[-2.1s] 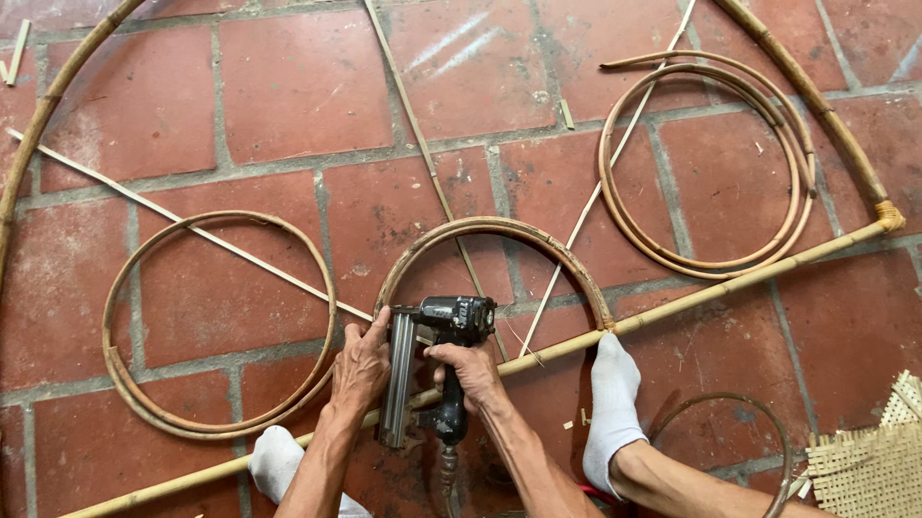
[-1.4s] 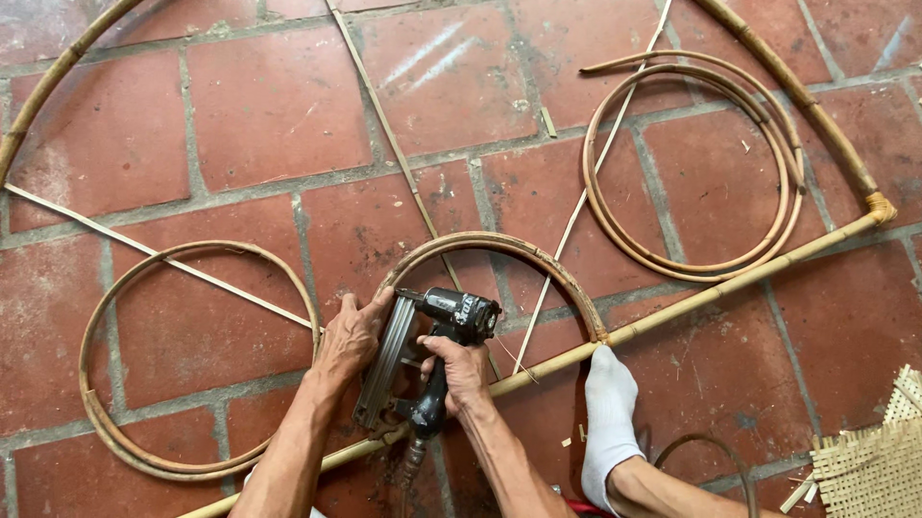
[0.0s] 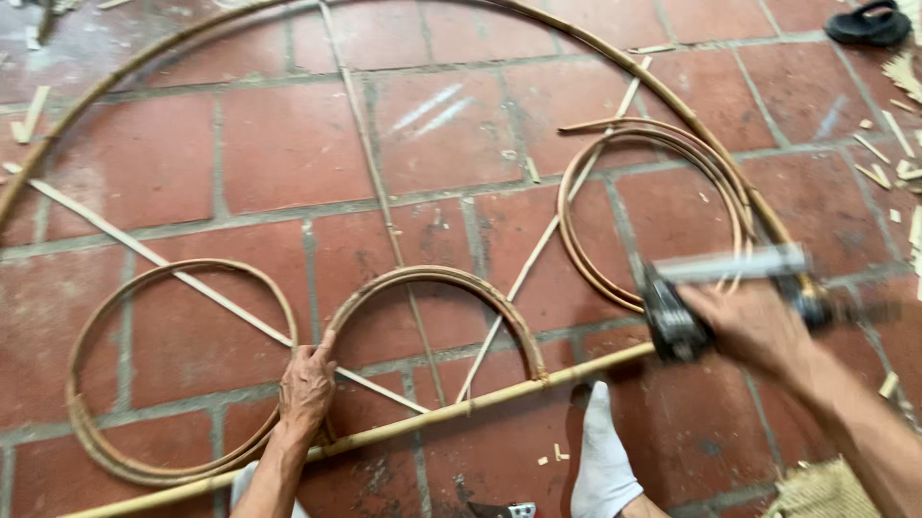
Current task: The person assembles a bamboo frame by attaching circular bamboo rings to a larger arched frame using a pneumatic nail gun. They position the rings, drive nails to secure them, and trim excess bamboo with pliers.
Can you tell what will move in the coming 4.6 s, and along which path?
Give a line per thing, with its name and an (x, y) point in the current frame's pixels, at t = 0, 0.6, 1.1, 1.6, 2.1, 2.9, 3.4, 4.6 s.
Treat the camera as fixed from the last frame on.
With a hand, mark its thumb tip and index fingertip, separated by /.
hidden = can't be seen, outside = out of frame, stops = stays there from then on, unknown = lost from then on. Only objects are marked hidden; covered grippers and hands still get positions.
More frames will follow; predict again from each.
black pneumatic nail gun: (720, 305) hidden hidden hidden hidden hidden hidden (707, 448)
thin curved brown rattan strip: (635, 386) (635, 386) outside (152, 343) (203, 323) (158, 386) (346, 279) (377, 289)
left hand: (328, 360)/(330, 333) outside outside outside outside (190, 434)/(176, 425) (343, 352)/(301, 364) (364, 365)/(301, 393)

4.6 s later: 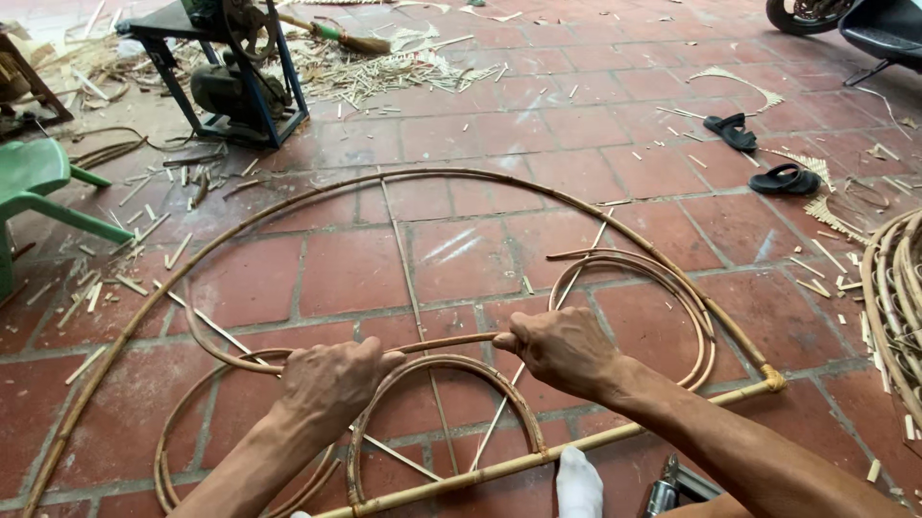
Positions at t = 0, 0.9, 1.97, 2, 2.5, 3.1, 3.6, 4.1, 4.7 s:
black pneumatic nail gun: (674, 492) (674, 492) (674, 492) (674, 492) (674, 492) (674, 492) (674, 492) (674, 492) (690, 472)
thin curved brown rattan strip: (403, 350) (427, 349) (431, 336) (431, 337) (413, 382) (366, 459) (414, 456) (390, 441) (403, 436)
left hand: (397, 356)/(357, 377) (405, 355)/(372, 367) (372, 342)/(344, 353) (370, 345)/(343, 354) (348, 397)/(326, 398) (437, 460)/(432, 456) (512, 442)/(509, 439) stops
right hand: (498, 340)/(536, 345) (535, 339)/(561, 340) (586, 328)/(614, 328) (590, 328)/(618, 328) (573, 368)/(583, 374) (518, 427)/(522, 423) (528, 430)/(529, 431) (749, 461)/(746, 451) outside/(699, 476)

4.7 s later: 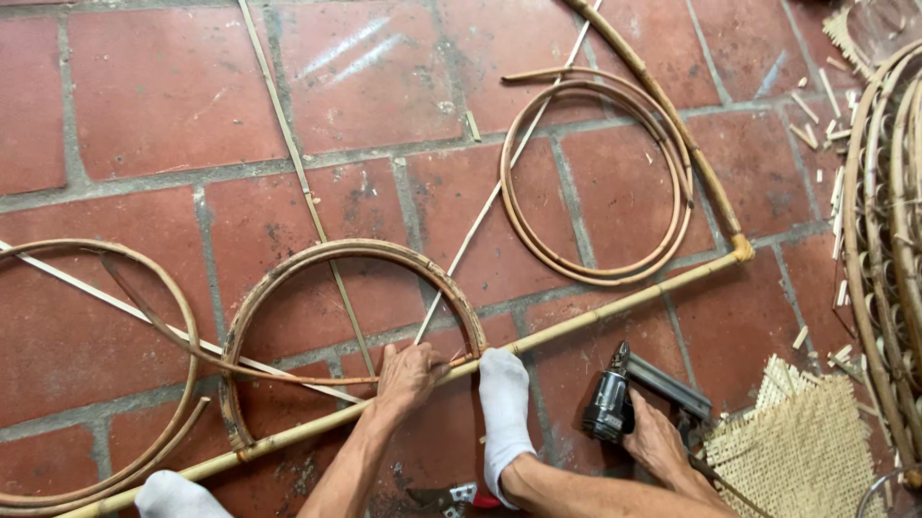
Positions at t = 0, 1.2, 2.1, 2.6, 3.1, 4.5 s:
black pneumatic nail gun: (641, 406) (482, 306) (486, 308) (482, 308) (473, 318) (480, 340)
thin curved brown rattan strip: (295, 380) (318, 366) (327, 366) (318, 371) (309, 377) (275, 412)
left hand: (448, 368)/(446, 366) (454, 360)/(449, 366) (460, 357)/(455, 359) (438, 364)/(438, 367) (434, 368)/(430, 370) (346, 422)/(347, 389)
right hand: (635, 433)/(634, 383) (459, 298)/(470, 307) (459, 301)/(472, 311) (456, 305)/(464, 311) (444, 310)/(454, 320) (468, 312)/(474, 319)

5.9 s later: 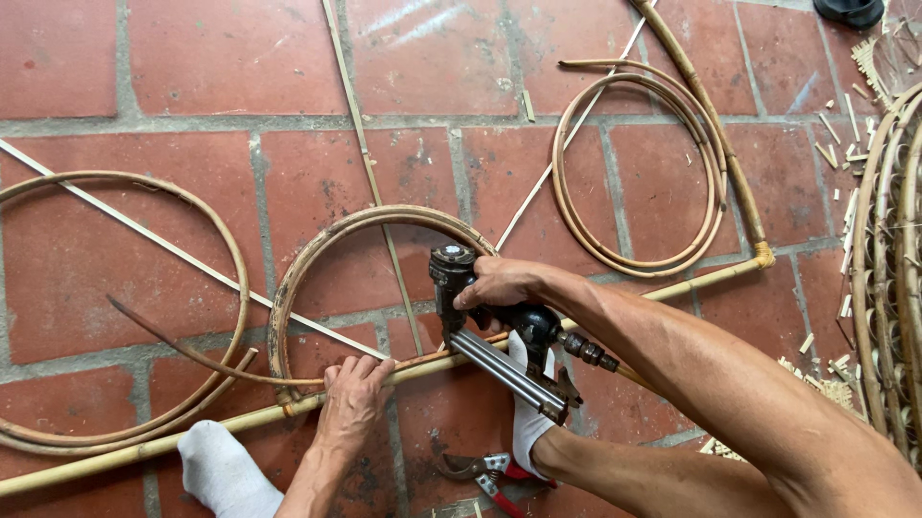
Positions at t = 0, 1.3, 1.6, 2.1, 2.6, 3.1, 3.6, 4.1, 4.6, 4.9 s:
black pneumatic nail gun: (498, 324) (668, 389) (650, 394) stops
thin curved brown rattan strip: (320, 381) (418, 352) (387, 357) (390, 367) (388, 358) (394, 386) (395, 363) (393, 365) (391, 357) (390, 350)
red-handled cutting pliers: (493, 472) (493, 472) (493, 472) (493, 472) (493, 472) (493, 472) (493, 472) (428, 454) (425, 438) (394, 423)
left hand: (391, 387)/(393, 359) (413, 365)/(419, 351) (334, 375)/(326, 363) (349, 383)/(330, 389) (353, 384)/(338, 401) (349, 410)/(329, 413) (348, 391)/(342, 381) (355, 386)/(331, 392) (347, 376)/(321, 383) (347, 376)/(320, 380)
right hand: (457, 303)/(468, 310) (646, 397)/(663, 357) (600, 379)/(605, 373) (401, 368)/(410, 354) (399, 358)/(414, 353) (416, 389)/(426, 367) (481, 503)/(472, 437) (436, 462)/(445, 432) (432, 484)/(429, 453) (405, 471)/(395, 434)

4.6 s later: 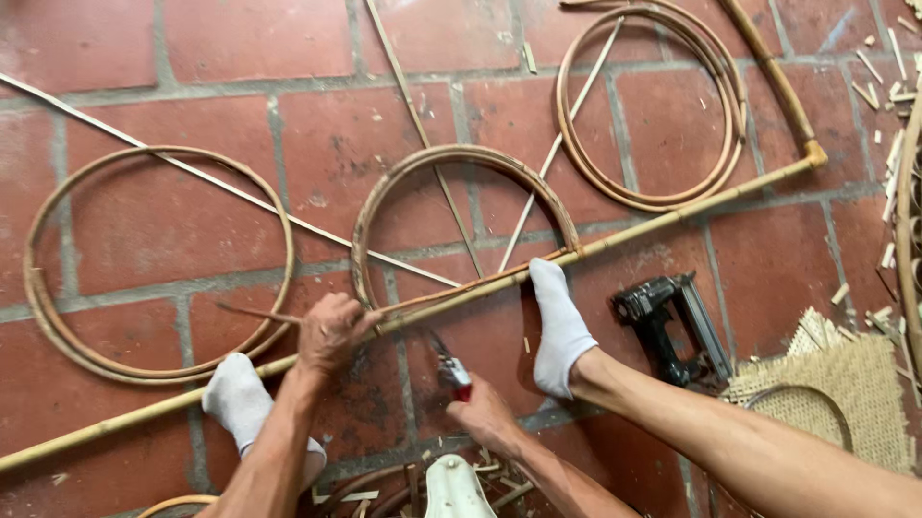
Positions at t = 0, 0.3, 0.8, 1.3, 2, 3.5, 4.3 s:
thin curved brown rattan strip: (418, 302) (416, 295) (424, 300) (427, 299) (473, 273) (477, 279) (481, 281)
red-handled cutting pliers: (452, 374) (424, 358) (411, 352) (408, 354) (427, 366) (460, 412) (460, 412)
short tapered rattan piece: hidden hidden hidden hidden (224, 330) (196, 316) (196, 316)
left hand: (377, 316)/(355, 322) (377, 314)/(353, 318) (382, 318)/(359, 321) (383, 320)/(361, 323) (337, 307)/(315, 316) (379, 320)/(390, 299) (385, 329)/(388, 307)
right hand: (459, 410)/(456, 386) (433, 397)/(424, 368) (424, 388)/(418, 365) (413, 386)/(414, 370) (440, 389)/(445, 371) (405, 318)/(401, 302) (398, 314)/(408, 312)

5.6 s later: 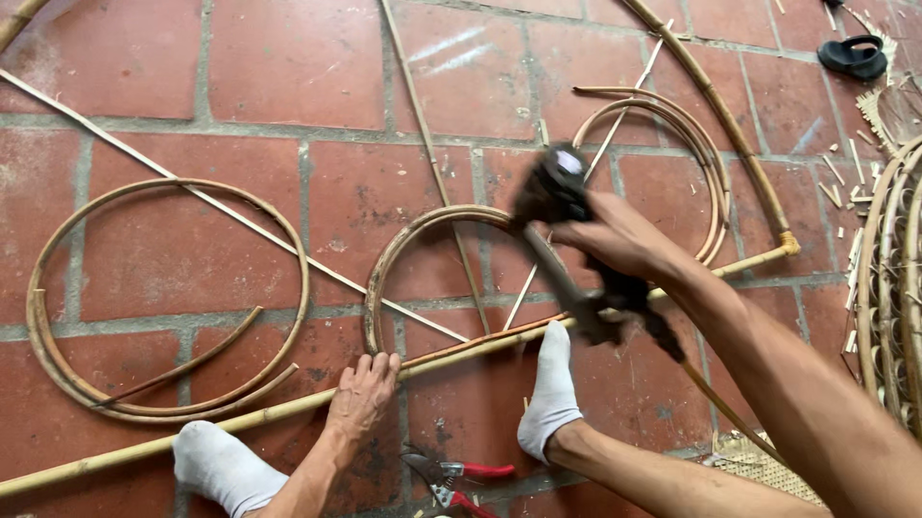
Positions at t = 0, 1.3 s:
black pneumatic nail gun: (576, 245) (463, 320)
thin curved brown rattan strip: (468, 344) (433, 354)
right hand: (553, 238)/(557, 233) (437, 303)/(444, 308)

